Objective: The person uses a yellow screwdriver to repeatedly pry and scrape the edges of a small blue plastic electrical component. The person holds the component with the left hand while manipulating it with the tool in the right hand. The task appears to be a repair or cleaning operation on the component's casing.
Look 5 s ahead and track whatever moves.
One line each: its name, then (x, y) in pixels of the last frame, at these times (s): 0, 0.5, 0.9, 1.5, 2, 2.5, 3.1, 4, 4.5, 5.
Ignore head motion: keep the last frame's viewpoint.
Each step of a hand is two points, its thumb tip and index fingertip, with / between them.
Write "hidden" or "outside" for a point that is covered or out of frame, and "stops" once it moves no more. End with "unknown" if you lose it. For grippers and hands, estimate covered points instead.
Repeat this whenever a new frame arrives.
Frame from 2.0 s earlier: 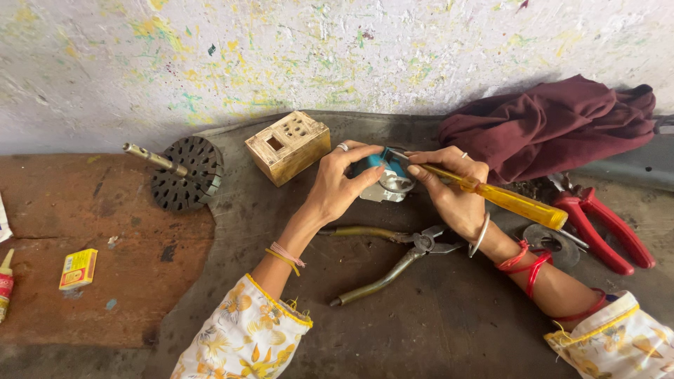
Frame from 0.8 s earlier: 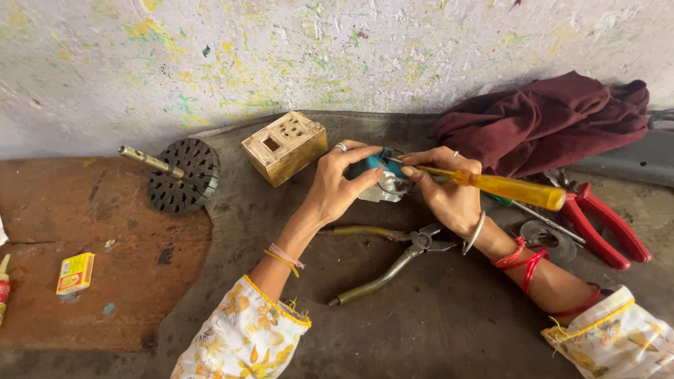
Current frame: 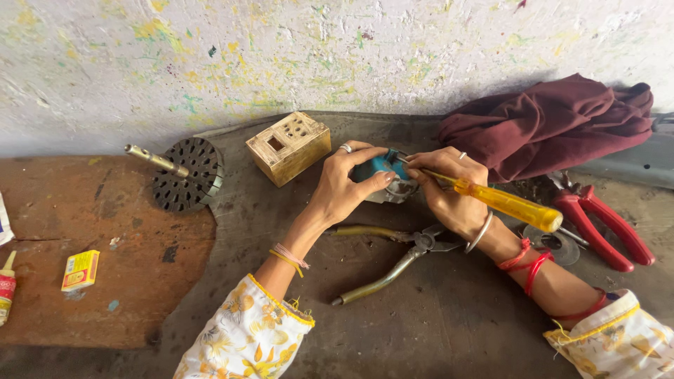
yellow screwdriver: (478, 192) (461, 205) (450, 220) (465, 201) (473, 208) (469, 204) (476, 198) (488, 170) (490, 164) (488, 131)
left hand: (391, 180)/(383, 152) (391, 181)/(383, 155) (394, 184)/(383, 154) (398, 188)/(384, 157) (398, 188)/(384, 157) (394, 185)/(384, 156) (393, 183)/(384, 155) (391, 185)/(386, 159) (390, 185)/(385, 157) (393, 194)/(392, 163)
right hand: (413, 170)/(413, 163) (405, 179)/(405, 173) (414, 185)/(405, 175) (413, 173)/(413, 167) (422, 165)/(421, 160) (409, 177)/(408, 169) (415, 172)/(413, 165) (414, 168)/(414, 160) (415, 168)/(414, 161) (421, 159)/(423, 155)

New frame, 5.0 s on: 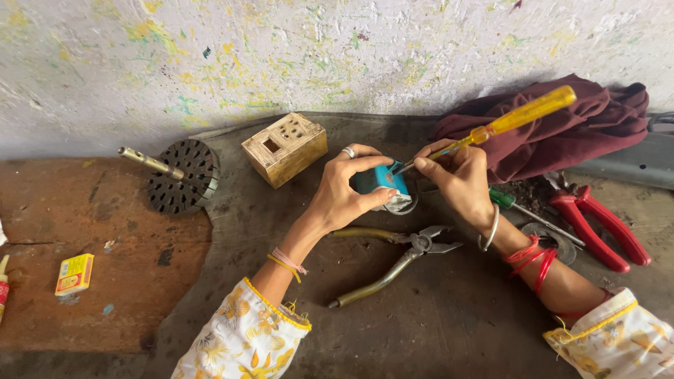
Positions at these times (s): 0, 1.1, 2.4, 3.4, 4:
yellow screwdriver: (484, 133) (468, 204) (493, 146) (484, 162) (474, 180)
left hand: (391, 195)/(389, 164) (391, 187)/(382, 158) (390, 190)/(385, 162) (401, 198)/(386, 161) (406, 198)/(386, 160)
right hand: (418, 161)/(420, 157) (408, 175)/(407, 169) (424, 157)/(423, 156) (412, 168)/(415, 163) (410, 172)/(411, 165)

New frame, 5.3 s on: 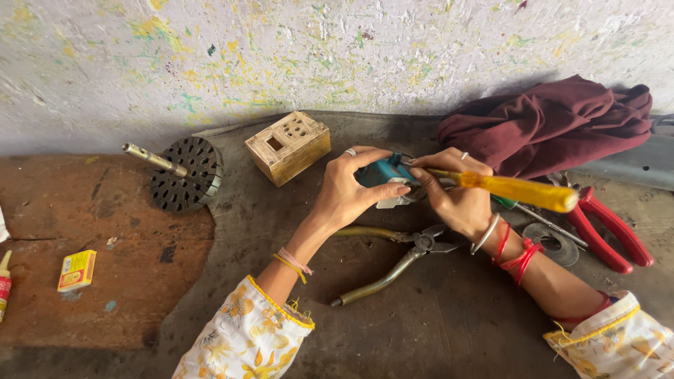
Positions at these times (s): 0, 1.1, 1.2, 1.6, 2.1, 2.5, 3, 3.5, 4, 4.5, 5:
yellow screwdriver: (487, 182) (494, 153) (475, 185) (486, 120) (497, 137) (497, 178) (489, 186) (489, 182) (491, 183) (476, 200) (484, 188)
left hand: (404, 192)/(388, 154) (401, 208)/(395, 159) (401, 207)/(396, 162) (400, 210)/(396, 162) (401, 203)/(393, 160) (395, 182)/(386, 152) (395, 180)/(388, 153) (388, 174)/(389, 155) stops
right hand: (417, 169)/(416, 162) (420, 168)/(424, 163) (413, 179)/(417, 172) (432, 152)/(433, 155) (424, 162)/(428, 160) (423, 163)/(420, 155) (418, 167)/(415, 158) (418, 167)/(415, 159) (417, 167)/(414, 160) (414, 172)/(411, 165) (413, 173)/(410, 165)

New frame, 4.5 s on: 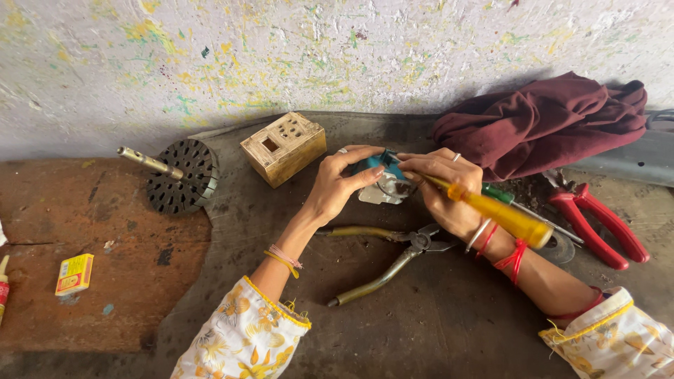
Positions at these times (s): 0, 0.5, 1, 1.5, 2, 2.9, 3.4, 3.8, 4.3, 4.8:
yellow screwdriver: (470, 198) (478, 186) (491, 137) (484, 131) (510, 144) (476, 180) (451, 228) (442, 243) (429, 262) (427, 268)
small blue plastic electrical component: (381, 171) (382, 171) (387, 181) (385, 185) (373, 158) (368, 169) stops
left hand: (380, 172)/(384, 156) (383, 176)/(386, 155) (385, 186)/(389, 163) (384, 193)/(392, 169) (384, 175)/(370, 150) (389, 197)/(362, 145) (384, 190)/(375, 145) (382, 189)/(371, 142) (380, 183)/(370, 138) (378, 188)/(370, 136)
right hand: (408, 171)/(405, 164) (408, 172)/(404, 165) (421, 156)/(418, 155) (418, 157)/(416, 157) (430, 148)/(429, 146) (399, 180)/(401, 171) (392, 191)/(398, 185) (388, 202)/(390, 197) (389, 212)/(384, 203) (386, 212)/(382, 207)

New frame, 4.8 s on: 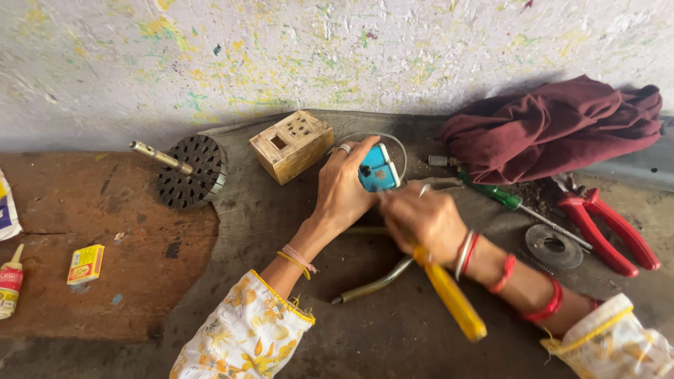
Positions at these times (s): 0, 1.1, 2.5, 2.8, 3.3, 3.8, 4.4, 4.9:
yellow screwdriver: (432, 267) (440, 236) (433, 237) (434, 243) (435, 233) (433, 234) (428, 244) (425, 249)
right hand: (391, 211)/(387, 206) (397, 188)/(396, 183) (395, 190)/(392, 183) (395, 192)/(390, 185) (397, 185)/(395, 178) (393, 186)/(392, 179) (386, 198)/(385, 190) (387, 204)/(383, 195)

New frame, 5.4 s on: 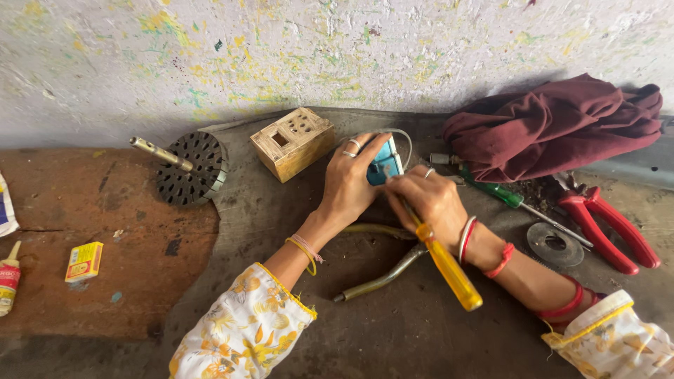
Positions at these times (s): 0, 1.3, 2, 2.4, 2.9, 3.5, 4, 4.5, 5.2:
yellow screwdriver: (431, 241) (427, 240) (426, 244) (428, 237) (425, 237) (424, 254) (429, 259) (422, 258) (427, 243)
right hand: (392, 195)/(389, 186) (390, 197)/(386, 185) (390, 200)/(387, 190) (395, 197)/(391, 189) (399, 197)/(399, 194) (395, 208)/(391, 198) (395, 210)/(392, 205) (395, 210)/(391, 202) (401, 196)/(398, 189)

